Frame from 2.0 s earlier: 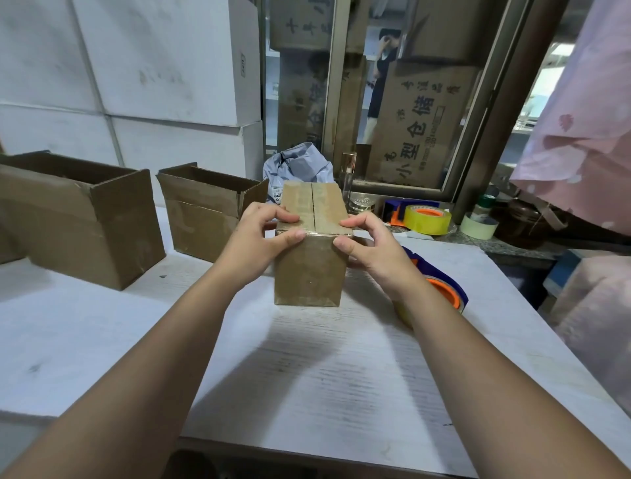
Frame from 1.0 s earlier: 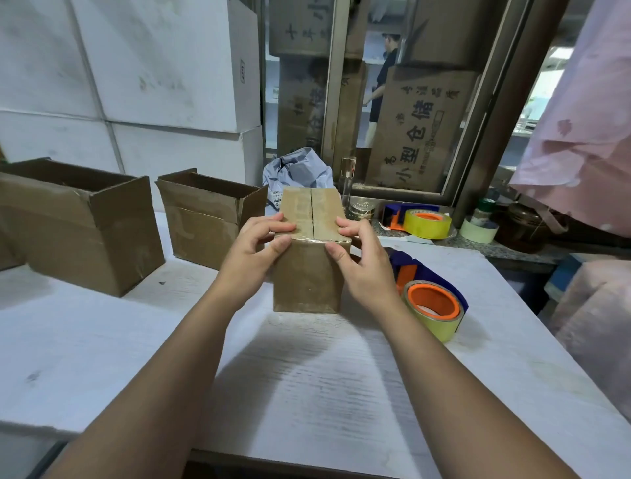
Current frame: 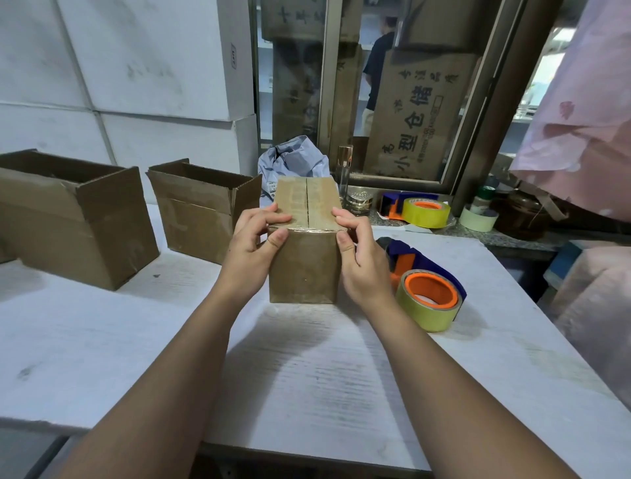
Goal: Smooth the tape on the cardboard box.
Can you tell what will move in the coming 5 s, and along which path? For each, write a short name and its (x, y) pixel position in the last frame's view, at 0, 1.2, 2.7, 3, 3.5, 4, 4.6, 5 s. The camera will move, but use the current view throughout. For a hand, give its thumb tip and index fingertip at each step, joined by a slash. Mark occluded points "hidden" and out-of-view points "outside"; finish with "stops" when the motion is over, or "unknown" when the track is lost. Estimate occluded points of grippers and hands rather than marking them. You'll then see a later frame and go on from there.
taped brown cardboard box: (306, 242) (306, 289) (325, 273) (343, 262) (353, 248) (347, 254) stops
blue and orange tape dispenser: (424, 286) (424, 286) (424, 286) (425, 291) (439, 253) (513, 203) (482, 201) (476, 186)
left hand: (283, 228)/(292, 217) (270, 218)/(258, 195) (330, 247)/(330, 234) (332, 236)/(348, 219) (358, 231)/(355, 223) (439, 182)/(418, 169) (358, 176)/(365, 172) (331, 172)/(347, 175)
right hand: (340, 229)/(336, 222) (361, 228)/(358, 225) (402, 224)/(401, 220) (424, 277)/(433, 260) (432, 263)/(435, 257) (455, 236)/(475, 184) (460, 234)/(465, 172) (450, 207)/(450, 149)

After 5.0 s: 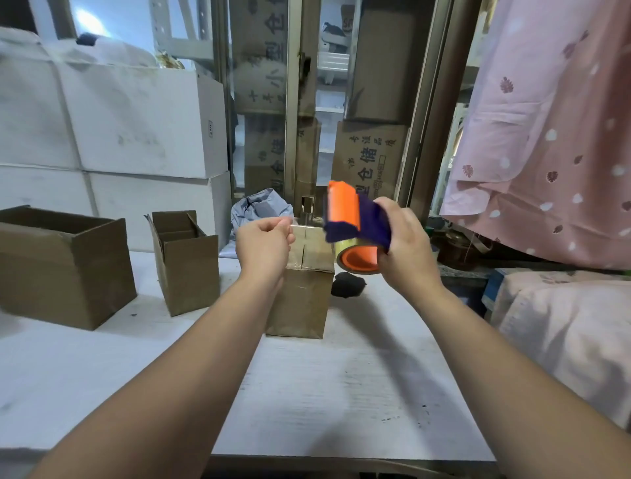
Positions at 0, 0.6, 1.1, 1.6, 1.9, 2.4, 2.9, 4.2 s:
blue and orange tape dispenser: (357, 229) (352, 213) (344, 239) (358, 246) (361, 251) (356, 266) (353, 275) (346, 270)
left hand: (286, 220)/(297, 222) (255, 224)/(262, 223) (244, 223)/(252, 223) (254, 257)/(259, 258) (257, 249)/(261, 254) (258, 264)/(261, 266) (263, 269)/(265, 272) (300, 280)/(302, 257)
right hand: (377, 244)/(372, 202) (375, 236)/(371, 194) (366, 244)/(366, 210) (389, 259)/(376, 226) (388, 264)/(379, 227) (379, 278)/(371, 243) (373, 294)/(361, 260) (354, 286)/(357, 257)

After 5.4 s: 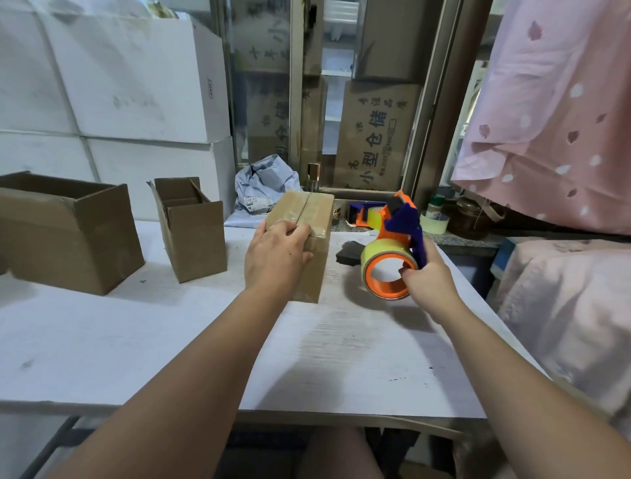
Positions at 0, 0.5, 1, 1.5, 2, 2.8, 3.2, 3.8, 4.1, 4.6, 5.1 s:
taped brown cardboard box: (304, 245) (304, 245) (293, 241) (292, 242) (293, 240) (294, 232) (298, 245) stops
blue and orange tape dispenser: (392, 248) (374, 263) (385, 247) (384, 269) (401, 292) (389, 285) (377, 285) stops
left hand: (311, 243)/(306, 227) (312, 244)/(306, 225) (342, 276)/(338, 234) (349, 303)/(329, 269) (336, 274)/(326, 273) (353, 270)/(341, 275) (247, 213)/(253, 202) (265, 236)/(271, 224) (270, 238)/(274, 219) (273, 242)/(275, 223) (278, 240)/(274, 233)
right hand: (404, 269)/(405, 232) (393, 262)/(382, 232) (387, 230)/(372, 215) (391, 251)/(377, 247) (418, 282)/(401, 282) (402, 285)/(408, 283) (362, 223)/(349, 213) (344, 234)/(329, 223) (344, 239)/(330, 225) (336, 244)/(327, 224) (327, 244)/(325, 228)

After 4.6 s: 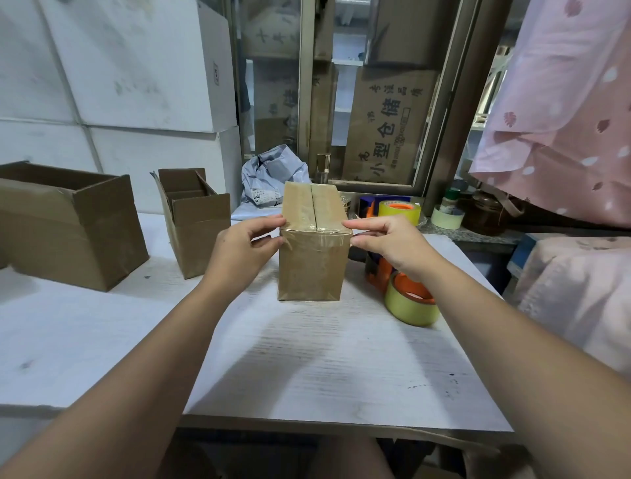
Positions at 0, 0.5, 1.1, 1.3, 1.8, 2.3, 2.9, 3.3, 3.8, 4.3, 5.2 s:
left hand: (283, 238)/(286, 218) (288, 235)/(284, 228) (291, 237)/(282, 226) (291, 234)/(292, 221) (290, 238)/(288, 220) (291, 247)/(289, 220) (292, 219)/(288, 223) (290, 228)/(288, 225) (309, 227)/(303, 212) (323, 235)/(304, 219) (301, 230)/(309, 215)
right hand: (351, 240)/(341, 219) (341, 240)/(339, 223) (333, 241)/(340, 227) (332, 237)/(340, 227) (333, 240)/(340, 227) (331, 240)/(340, 226) (341, 214)/(338, 230) (335, 237)/(342, 229) (335, 234)/(343, 230) (328, 233)/(328, 217) (337, 230)/(328, 217)

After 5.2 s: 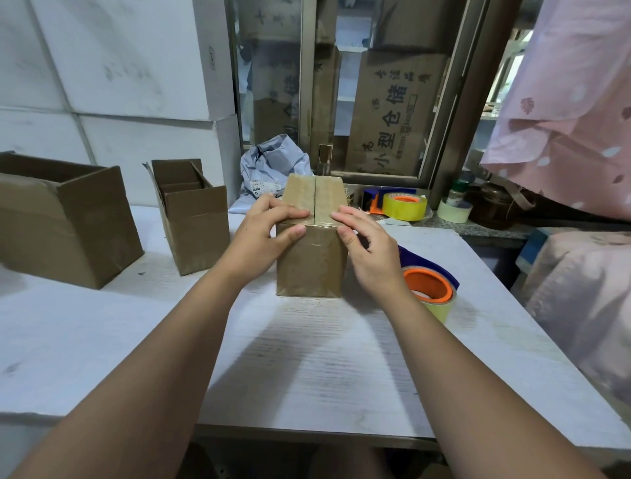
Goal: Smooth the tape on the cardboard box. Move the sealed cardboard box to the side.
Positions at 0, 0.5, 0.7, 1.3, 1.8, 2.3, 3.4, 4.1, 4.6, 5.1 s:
taped brown cardboard box: (313, 237) (305, 233) (303, 229) (298, 228) (301, 229) (295, 237) (261, 191) (312, 198) (340, 198) (346, 183)
small brown cardboard box: (191, 216) (191, 216) (191, 216) (191, 216) (191, 216) (191, 216) (191, 216) (185, 213) (208, 217) (266, 250)
left hand: (302, 225)/(310, 210) (281, 224)/(298, 209) (282, 222)/(300, 207) (288, 218)/(301, 208) (316, 238)/(294, 216) (277, 231)/(295, 208) (231, 214)/(233, 177) (197, 198)/(216, 189) (259, 200)/(267, 193) (344, 206)/(338, 194)
right hand: (340, 225)/(331, 212) (347, 226)/(332, 214) (347, 224)/(332, 214) (349, 224)/(331, 215) (321, 236)/(330, 216) (327, 235)/(332, 215) (323, 216)/(325, 186) (349, 210)/(355, 187) (378, 208)/(379, 167) (335, 233)/(316, 225)

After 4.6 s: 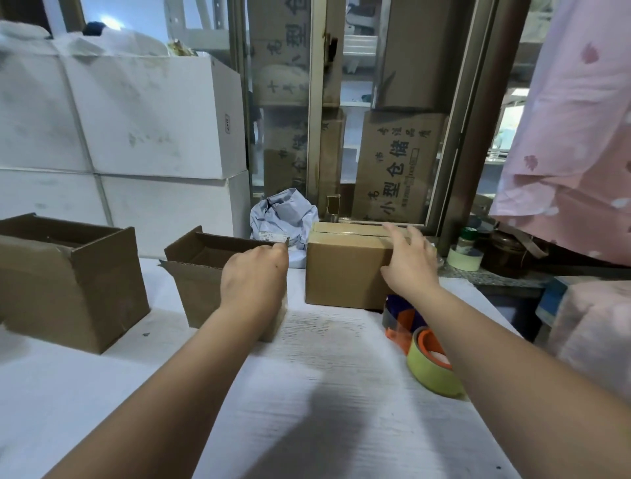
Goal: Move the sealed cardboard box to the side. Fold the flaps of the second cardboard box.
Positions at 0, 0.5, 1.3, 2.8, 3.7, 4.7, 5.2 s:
taped brown cardboard box: (355, 267) (372, 283) stops
small brown cardboard box: (219, 282) (277, 316) (312, 333) (323, 343) (322, 345) (318, 350) (323, 351)
left hand: (270, 260)/(278, 252) (357, 269)/(350, 255) (306, 302)/(285, 305) (313, 317)/(292, 302) (306, 298)/(290, 292) (361, 322)/(336, 296) (358, 324)/(335, 293)
right hand: (389, 262)/(388, 222) (348, 293)/(328, 285) (380, 285)/(342, 268) (379, 236)/(372, 232) (363, 299)/(358, 304) (373, 305)/(356, 307) (436, 320)/(429, 287)

